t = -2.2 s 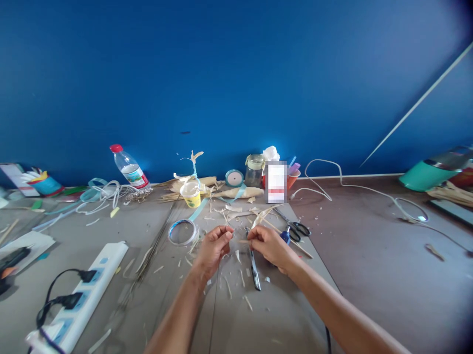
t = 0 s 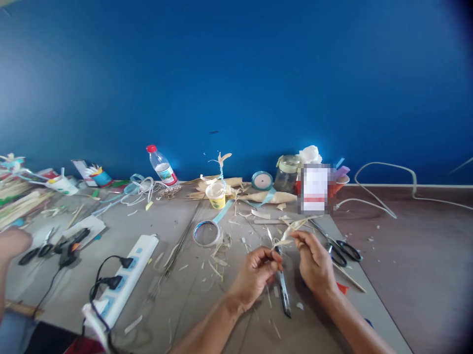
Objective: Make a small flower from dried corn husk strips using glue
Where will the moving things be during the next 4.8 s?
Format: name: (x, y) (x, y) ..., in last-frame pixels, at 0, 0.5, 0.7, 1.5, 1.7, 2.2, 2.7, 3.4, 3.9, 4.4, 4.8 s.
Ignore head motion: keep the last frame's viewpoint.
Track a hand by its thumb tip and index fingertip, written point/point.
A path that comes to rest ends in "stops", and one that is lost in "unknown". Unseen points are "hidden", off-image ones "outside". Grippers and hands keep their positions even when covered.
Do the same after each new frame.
narrow corn husk strip: (285, 242) (288, 251) (285, 250) (284, 247) (282, 245) (262, 235) (251, 226) hidden hidden (171, 234) (242, 242)
left hand: (282, 264)/(279, 264) (283, 270)/(284, 270) (281, 266)/(282, 269) (275, 259)/(277, 269) (273, 257)/(275, 267) (260, 244)/(262, 257) (254, 242)/(260, 241) (248, 245)/(256, 247) (169, 253)/(173, 252) (178, 238)/(178, 242) (245, 247)/(239, 243)
right hand: (301, 244)/(291, 239) (300, 246)/(296, 235) (299, 246)/(295, 237) (294, 249)/(292, 250) (295, 249)/(293, 255) (289, 254)/(290, 261) (261, 274)/(261, 274) (265, 264)/(270, 277) (263, 268)/(266, 278) (263, 268)/(264, 277) (266, 256)/(259, 261)

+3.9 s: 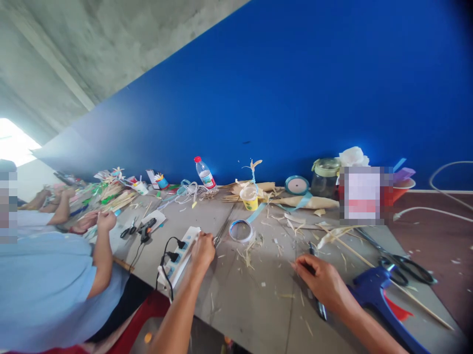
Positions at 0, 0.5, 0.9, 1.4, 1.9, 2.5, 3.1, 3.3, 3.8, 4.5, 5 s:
black-handled scissors: (395, 263) (395, 263) (395, 263) (395, 263) (395, 263) (395, 263) (395, 263) (395, 263) (395, 263) (398, 255) (414, 255)
narrow corn husk strip: hidden (214, 224) (273, 238) (305, 248) (310, 253) (324, 238) hidden hidden hidden hidden hidden
left hand: (211, 241)/(214, 241) (219, 228)/(218, 232) (276, 241)/(271, 238) (302, 262)/(299, 249) (297, 253)/(299, 258) (295, 250)/(292, 253) (291, 248)/(289, 253) (292, 249)/(289, 254) (295, 250)/(292, 257) (295, 251)/(293, 257) (290, 248)/(289, 254)
right hand: (294, 263)/(299, 275) (294, 264)/(296, 273) (297, 252)/(291, 257) (307, 246)/(310, 254) (318, 242)/(320, 250) (330, 237)/(326, 240) (353, 262)/(346, 261) (389, 277)/(380, 274) (422, 271)/(413, 272) (414, 265)/(422, 276) (422, 276)/(402, 266)

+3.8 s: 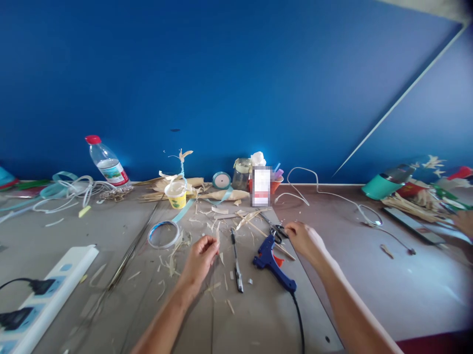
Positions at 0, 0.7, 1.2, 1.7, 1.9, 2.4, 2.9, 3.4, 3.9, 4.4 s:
black-handled scissors: (276, 230) (279, 226) (291, 223) (218, 254) (218, 256) (225, 253) (220, 251) (219, 251) (241, 236) (242, 234)
narrow corn husk strip: hidden hidden hidden (213, 245) (209, 232) (209, 232) (211, 232) (211, 231) (214, 241) (225, 238)
left hand: (222, 242)/(219, 249) (223, 243)/(220, 249) (218, 241)/(217, 247) (210, 239)/(210, 245) (213, 238)/(215, 246) (211, 239)/(212, 246) (214, 240)/(212, 249) (214, 240)/(213, 249) (216, 238)/(214, 242) (223, 243)/(220, 241)
right hand: (288, 233)/(285, 236) (285, 231)/(288, 236) (295, 236)/(285, 232) (221, 264)/(220, 250) (217, 266)/(212, 247) (224, 260)/(221, 247) (223, 259)/(216, 251) (221, 260)/(215, 250) (230, 240)/(236, 229) (232, 238)/(239, 227)

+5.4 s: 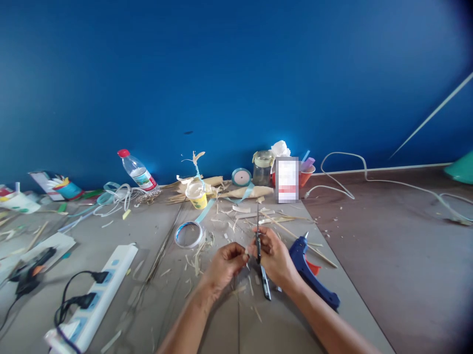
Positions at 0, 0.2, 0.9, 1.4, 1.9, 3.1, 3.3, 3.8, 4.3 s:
black-handled scissors: (258, 240) (258, 240) (261, 238) (241, 255) (240, 255) (257, 232) stops
narrow corn husk strip: (248, 252) (240, 249) (246, 253) (235, 245) (234, 243) (234, 238) (236, 239) (239, 244) (241, 245)
left hand: (251, 255)/(245, 260) (237, 243)/(232, 247) (249, 251)/(243, 255) (235, 243)/(231, 246) (236, 242)/(232, 247) (237, 240)/(234, 245) (235, 239)/(235, 242) (232, 241)/(234, 237) (233, 243)/(234, 238)
right hand: (248, 247)/(253, 232) (246, 248)/(253, 233) (250, 245)/(256, 231) (246, 265)/(240, 250) (246, 266)/(239, 252) (256, 244)/(258, 228) (259, 244)/(261, 226) (259, 244)/(256, 240) (257, 246)/(258, 248)

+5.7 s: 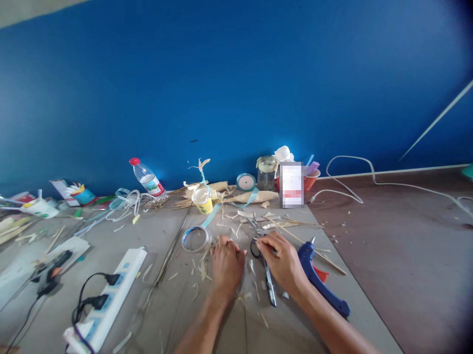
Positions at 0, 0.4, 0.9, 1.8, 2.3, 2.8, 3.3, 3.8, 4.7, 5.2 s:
small corn husk petal cluster: hidden hidden (241, 252) (257, 249) (250, 246) (248, 245) (241, 236) (230, 232) (230, 232) (235, 241)
left hand: (240, 251)/(239, 253) (240, 251)/(238, 248) (242, 243)/(242, 248) (259, 256)/(258, 257) (253, 250)/(250, 253) (252, 249)/(250, 253) (243, 246)/(238, 248) (233, 239)/(239, 239) (233, 238)/(235, 236) (235, 250)/(232, 252)
right hand: (260, 242)/(257, 249) (260, 241)/(256, 246) (261, 238)/(259, 243) (263, 240)/(261, 240) (267, 239)/(266, 243) (260, 244)/(256, 244) (263, 244)/(261, 246) (257, 247)/(257, 243) (259, 241)/(259, 236) (258, 244)/(257, 238)

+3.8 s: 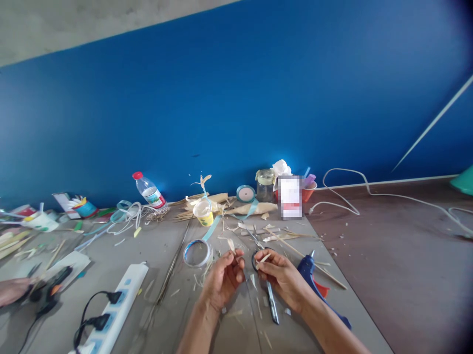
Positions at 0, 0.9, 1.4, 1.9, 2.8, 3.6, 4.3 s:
small corn husk petal cluster: (232, 247) (232, 247) (237, 257) (246, 261) (253, 264) stops
left hand: (235, 255)/(241, 255) (235, 253)/(237, 251) (238, 266)/(235, 268) (248, 269)/(247, 275) (255, 275)/(249, 277) stops
right hand: (259, 263)/(259, 259) (261, 257)/(261, 252) (260, 260)/(259, 253) (260, 267)/(256, 248) (258, 265)/(258, 250) stops

